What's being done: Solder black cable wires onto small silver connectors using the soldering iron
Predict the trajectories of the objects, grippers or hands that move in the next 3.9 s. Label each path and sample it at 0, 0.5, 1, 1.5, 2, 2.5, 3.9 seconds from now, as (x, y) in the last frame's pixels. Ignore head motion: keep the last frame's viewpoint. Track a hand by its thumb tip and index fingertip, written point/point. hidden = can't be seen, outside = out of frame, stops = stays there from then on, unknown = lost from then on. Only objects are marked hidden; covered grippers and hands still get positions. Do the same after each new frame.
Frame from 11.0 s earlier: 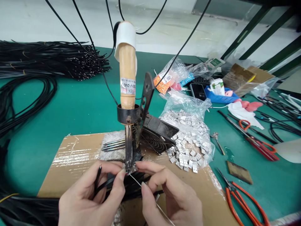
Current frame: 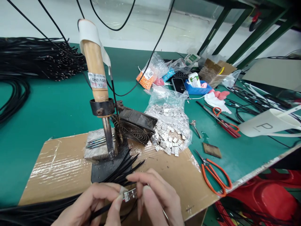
thin silver solder wire: (164, 213) (136, 181) (135, 183) (136, 183) (136, 184) (135, 184) (129, 186)
right hand: (140, 187)/(127, 181) (140, 174)/(143, 190) (129, 173)/(131, 182) (130, 171)/(129, 182) (129, 172)/(128, 182) (128, 172)/(127, 180) (126, 168)/(122, 178)

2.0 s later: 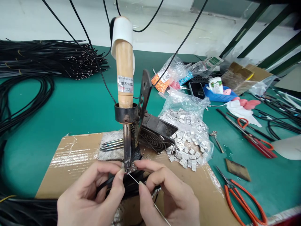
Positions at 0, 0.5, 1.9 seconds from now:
thin silver solder wire: (153, 202) (152, 202) (146, 204)
right hand: (144, 185)/(144, 199) (144, 186)/(144, 197) (142, 181)/(138, 194)

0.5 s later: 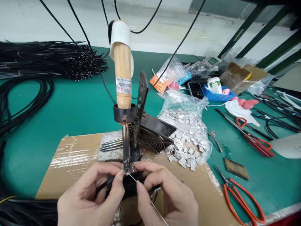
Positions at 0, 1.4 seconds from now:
right hand: (143, 185)/(143, 196) (141, 180)/(137, 193)

